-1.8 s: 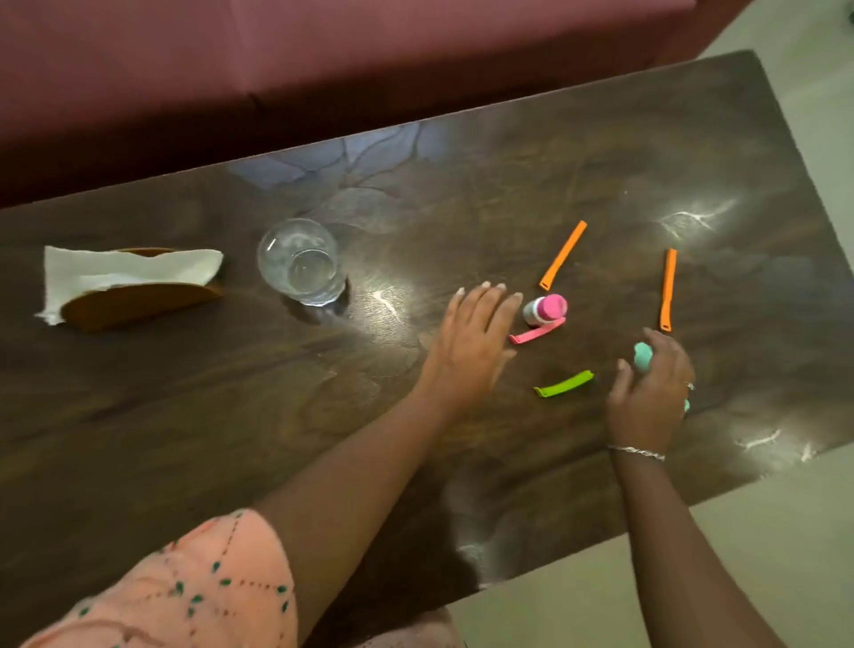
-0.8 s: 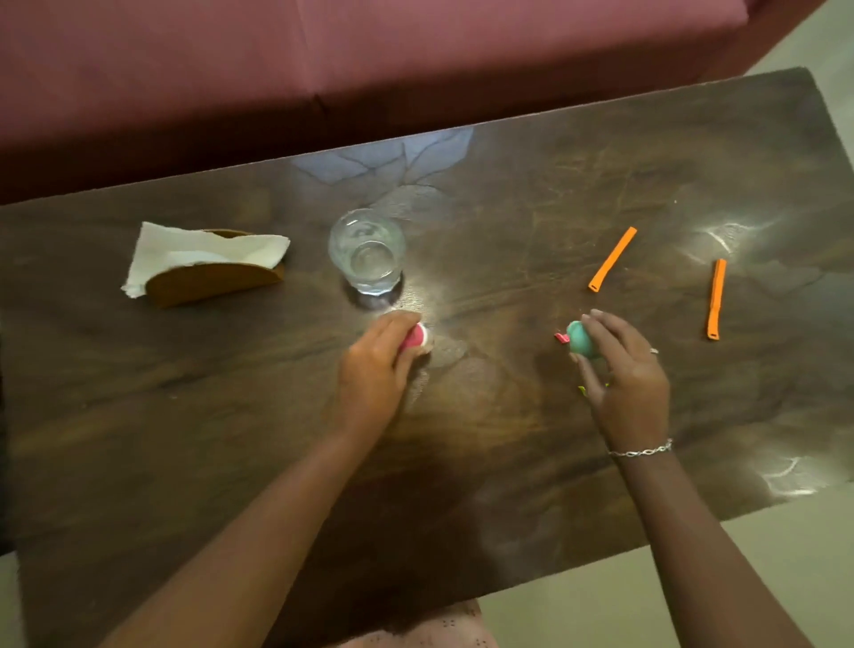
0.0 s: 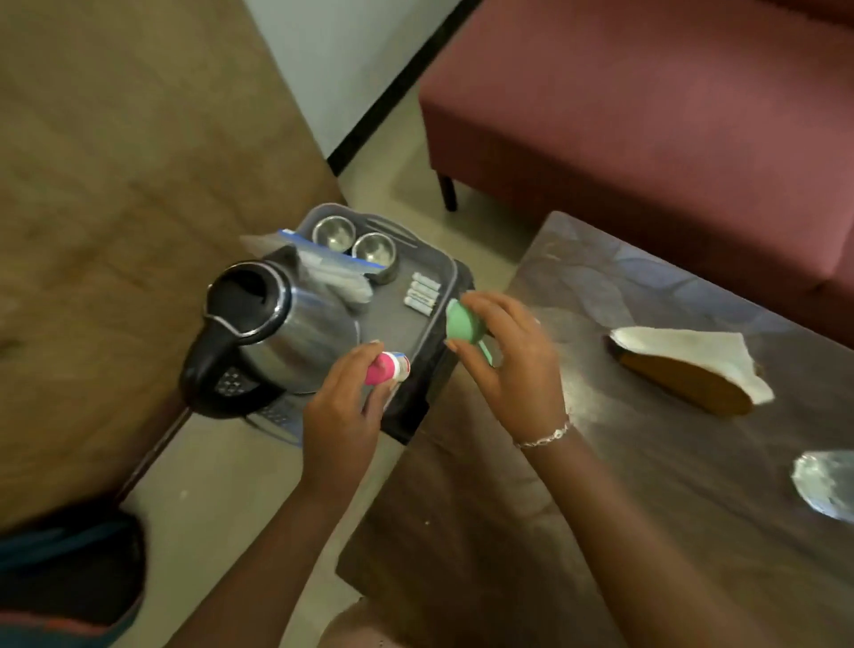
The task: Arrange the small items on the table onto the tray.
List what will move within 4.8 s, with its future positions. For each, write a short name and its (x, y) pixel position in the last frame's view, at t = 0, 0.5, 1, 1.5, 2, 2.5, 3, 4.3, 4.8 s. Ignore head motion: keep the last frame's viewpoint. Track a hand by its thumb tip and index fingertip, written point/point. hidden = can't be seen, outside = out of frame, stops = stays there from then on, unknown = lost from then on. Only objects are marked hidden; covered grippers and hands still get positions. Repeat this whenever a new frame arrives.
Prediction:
small white bottle with pink cap: (387, 369) (352, 359) (375, 358) (393, 345) (408, 333) stops
mint green scoop: (464, 325) (384, 313) stops
pink bag clip: outside outside outside outside outside outside outside outside (598, 433)
lime green bag clip: outside outside outside outside outside outside outside outside (663, 506)
left hand: (386, 375)/(379, 348) (350, 364)/(354, 346) (374, 376)/(372, 348) (389, 383)/(385, 359) (401, 342)/(411, 319) (527, 470)/(547, 439) (799, 636)/(846, 627) (853, 637)/outside (585, 455)/(591, 442)
right hand: (453, 335)/(463, 300) (379, 318)/(380, 300) (382, 318)/(385, 296) (414, 307)/(404, 299) (466, 300)/(457, 295) (623, 464)/(615, 431) outside outside (690, 527)/(702, 526)

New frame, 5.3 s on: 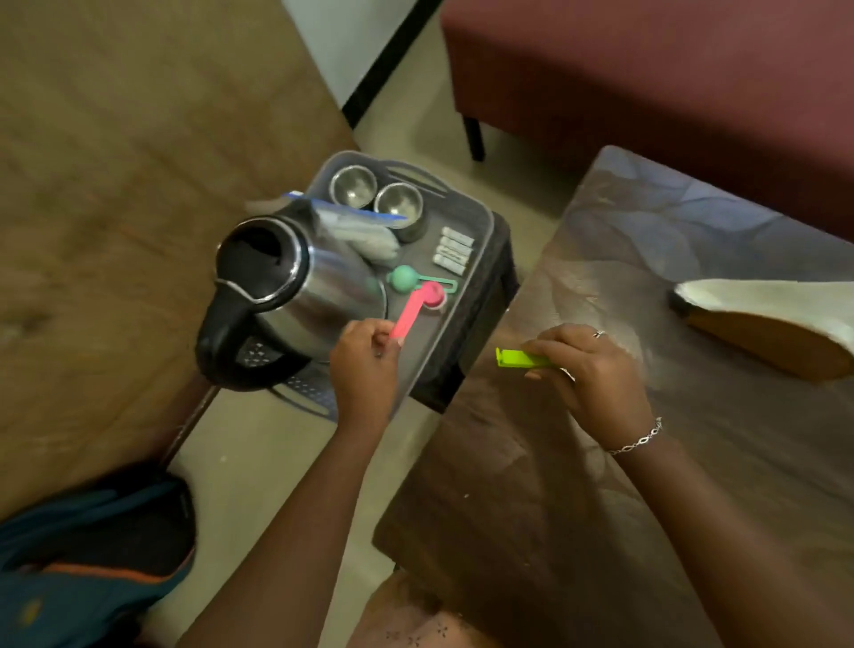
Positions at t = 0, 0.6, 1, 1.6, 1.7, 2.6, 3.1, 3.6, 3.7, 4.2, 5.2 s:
pink bag clip: (406, 318) (422, 341) stops
lime green bag clip: (523, 358) (460, 338) (402, 349) (407, 346) (408, 335) stops
orange bag clip: outside outside outside outside outside outside outside outside outside outside (507, 395)
orange bag clip: outside outside outside outside outside outside outside outside outside outside (635, 392)
left hand: (389, 341)/(391, 334) (409, 358)/(407, 348) (378, 379)/(378, 367) (393, 365)/(402, 353) (387, 367)/(398, 353) outside outside outside outside outside (471, 402)/(481, 394)
right hand: (527, 359)/(522, 348) (449, 332)/(448, 324) (411, 332)/(413, 336) (427, 325)/(414, 320) (468, 335)/(452, 319) outside outside outside outside outside (677, 413)/(671, 400)

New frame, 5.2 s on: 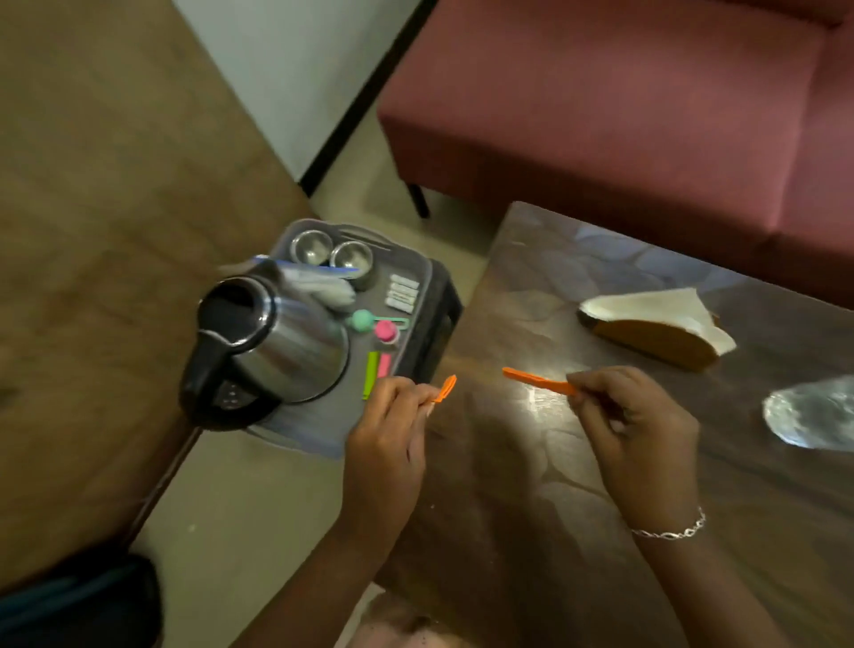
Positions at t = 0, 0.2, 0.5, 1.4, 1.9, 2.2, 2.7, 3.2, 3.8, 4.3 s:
pink bag clip: (384, 366) (384, 366) (384, 366) (384, 366) (384, 366) (384, 366) (363, 376) (345, 365) (315, 347) (315, 347)
lime green bag clip: (371, 374) (371, 374) (371, 374) (371, 374) (371, 374) (371, 374) (371, 374) (370, 354) (372, 357) (365, 367)
orange bag clip: (443, 391) (327, 386) (256, 411) (261, 415) (346, 360) (357, 365) (348, 357) (348, 357) (356, 366) (356, 379)
orange bag clip: (539, 381) (407, 362) (333, 355) (338, 381) (346, 366) (346, 366) (346, 366) (345, 361) (346, 369) (348, 377)
left hand: (415, 398)/(424, 394) (308, 407)/(323, 403) (251, 434)/(264, 424) (266, 439)/(270, 431) (339, 391)/(344, 398) (326, 427)/(340, 414) (337, 429)/(342, 409) (334, 412)/(337, 412) (334, 418)/(335, 426) (318, 416)/(319, 398)
right hand: (567, 391)/(559, 381) (426, 366)/(415, 359) (349, 351)/(341, 351) (349, 399)/(334, 388) (396, 390)/(384, 380) (401, 385)/(390, 378) (378, 389)/(372, 384) (365, 381)/(364, 372) (372, 383)/(374, 381) (393, 346)/(382, 340)

